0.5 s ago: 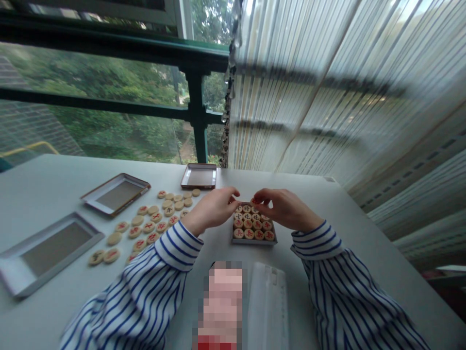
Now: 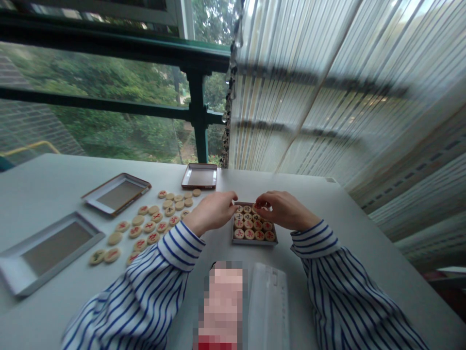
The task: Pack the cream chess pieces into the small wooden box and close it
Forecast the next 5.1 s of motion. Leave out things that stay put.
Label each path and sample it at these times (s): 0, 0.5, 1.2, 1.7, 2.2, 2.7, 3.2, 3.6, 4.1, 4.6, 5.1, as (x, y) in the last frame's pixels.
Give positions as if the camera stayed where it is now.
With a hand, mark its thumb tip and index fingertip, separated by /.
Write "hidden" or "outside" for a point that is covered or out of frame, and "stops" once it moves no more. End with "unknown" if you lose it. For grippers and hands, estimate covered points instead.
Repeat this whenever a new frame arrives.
round cream chess piece: (261, 208) (262, 212) (263, 214) (263, 215) (263, 216) stops
left hand: (238, 205)/(238, 201) (238, 208)/(237, 203) (239, 209)/(238, 206) (237, 209)/(237, 205) (237, 209)/(236, 205) (238, 209)/(237, 204) (236, 207)/(235, 201) (221, 191)/(221, 188) (211, 181)/(211, 178) (208, 177)/(207, 180) (200, 199)/(202, 193)
right hand: (257, 209)/(257, 208) (257, 212)/(258, 211) (257, 215)/(256, 214) (259, 215)/(256, 213) (260, 216)/(257, 216) (260, 216)/(256, 217) (261, 213)/(259, 210) (265, 197)/(261, 199) (264, 194)/(258, 194) (261, 192)/(254, 190) (255, 192)/(249, 190)

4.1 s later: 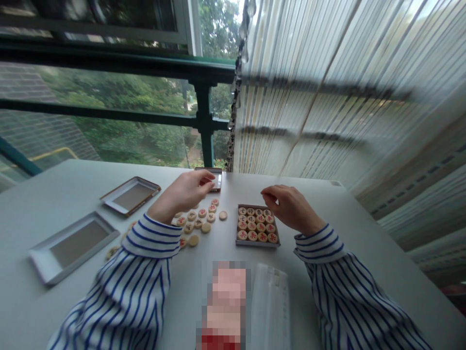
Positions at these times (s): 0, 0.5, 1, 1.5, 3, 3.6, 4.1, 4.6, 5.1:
round cream chess piece: hidden hidden hidden hidden (204, 202) (227, 201) (234, 203) (238, 202) (240, 202)
left hand: (215, 184)/(216, 181) (213, 180)/(212, 183) (206, 201)/(207, 196) (200, 210)/(204, 204) (207, 203)/(208, 203) (229, 207)/(233, 204) (239, 206)/(243, 200) (242, 207)/(241, 193) (243, 208)/(242, 194)
right hand: (267, 196)/(261, 196) (263, 194)/(257, 193) (257, 194)/(252, 192) (238, 200)/(234, 199) (242, 200)/(237, 198) (249, 195)/(243, 191) (253, 196)/(247, 191) (251, 199)/(248, 202) (245, 203)/(241, 203)

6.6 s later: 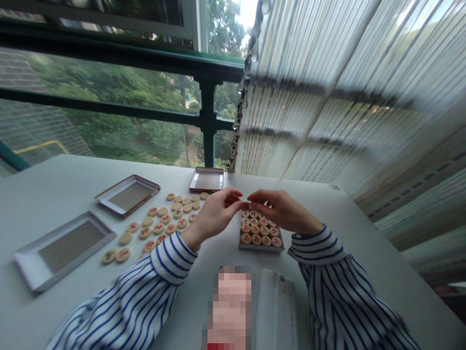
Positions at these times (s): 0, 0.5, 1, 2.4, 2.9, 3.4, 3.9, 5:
round cream chess piece: (246, 203) (247, 203) (247, 204) (246, 204) (246, 205) (249, 205) (256, 210) (258, 217)
left hand: (244, 203)/(244, 197) (244, 202)/(244, 197) (245, 203)/(245, 197) (246, 201)/(244, 196) (247, 202)/(244, 197) (245, 204)/(243, 198) (242, 215)/(244, 205) (242, 220)/(245, 209)
right hand: (253, 205)/(247, 203) (250, 205)/(246, 202) (252, 205)/(247, 204) (251, 210)/(244, 205) (250, 210)/(244, 205) (251, 209)/(247, 205) (255, 210)/(253, 209) (257, 219)/(256, 219)

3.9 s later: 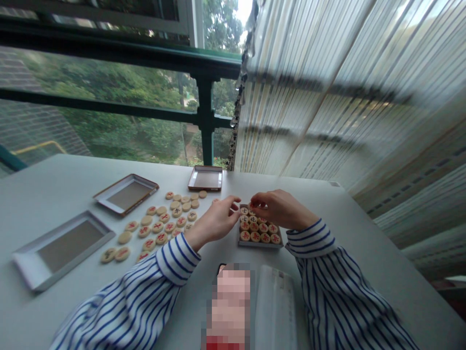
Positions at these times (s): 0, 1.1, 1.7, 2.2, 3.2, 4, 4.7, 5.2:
round cream chess piece: (255, 207) (257, 214) (258, 216) (258, 216) (258, 216) (262, 219) stops
left hand: (241, 212)/(242, 203) (240, 218)/(244, 206) (239, 220)/(246, 219) (240, 220)/(248, 216) (239, 220)/(247, 214) (238, 217)/(243, 212) (219, 189)/(220, 187) (201, 184)/(199, 187)
right hand: (253, 208)/(252, 206) (256, 216)/(254, 217) (256, 218)/(256, 220) (257, 218)/(255, 219) (258, 218)/(254, 220) (259, 211)/(257, 211) (259, 197)/(261, 201) (249, 198)/(254, 203)

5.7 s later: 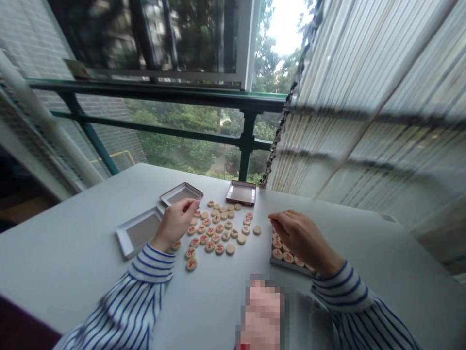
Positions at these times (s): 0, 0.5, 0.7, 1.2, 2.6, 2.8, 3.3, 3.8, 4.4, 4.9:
round cream chess piece: hidden hidden hidden (200, 224) (214, 209) (227, 206) (266, 198) (275, 208) (278, 212) (279, 212)
left hand: (199, 203)/(200, 206) (196, 220)/(201, 214) (200, 227)/(206, 217) (202, 229)/(207, 222) (219, 214)/(217, 203) (231, 210)/(228, 200) (269, 202)/(267, 189) (278, 213)/(277, 203) (282, 220)/(280, 210) (280, 216)/(276, 207)
right hand: (274, 223)/(269, 221) (238, 221)/(234, 222) (222, 221)/(220, 223) (222, 225)/(220, 226) (261, 211)/(257, 209) (276, 210)/(271, 208) (295, 210)/(288, 207) (290, 213)/(283, 210) (282, 214)/(275, 213) (282, 214)/(277, 210)

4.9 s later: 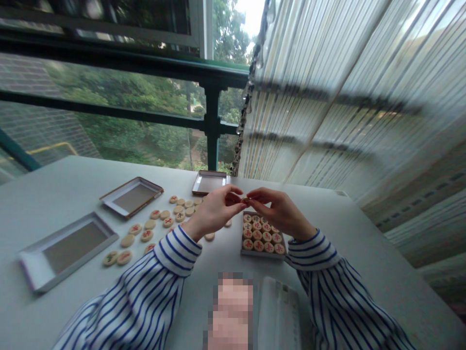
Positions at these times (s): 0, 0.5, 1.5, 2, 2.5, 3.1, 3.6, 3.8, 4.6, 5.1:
round cream chess piece: (246, 201) (246, 201) (246, 201) (245, 200) (244, 201) (245, 202) (245, 205) (246, 206) (253, 215) (253, 221)
left hand: (248, 205)/(245, 196) (246, 205)/(244, 196) (246, 206)/(245, 196) (245, 203)/(246, 199) (245, 202)/(247, 198) (246, 201)/(246, 201) (248, 203)/(246, 204) (246, 205)/(245, 202) (243, 218)/(247, 209) (242, 221)/(247, 212)
right hand: (250, 202)/(245, 199) (250, 202)/(245, 201) (250, 203)/(244, 200) (250, 203)/(245, 200) (250, 204)/(245, 200) (248, 209)/(243, 202) (248, 212)/(244, 206) (247, 213)/(244, 208) (251, 220)/(250, 217) (249, 223)/(251, 221)

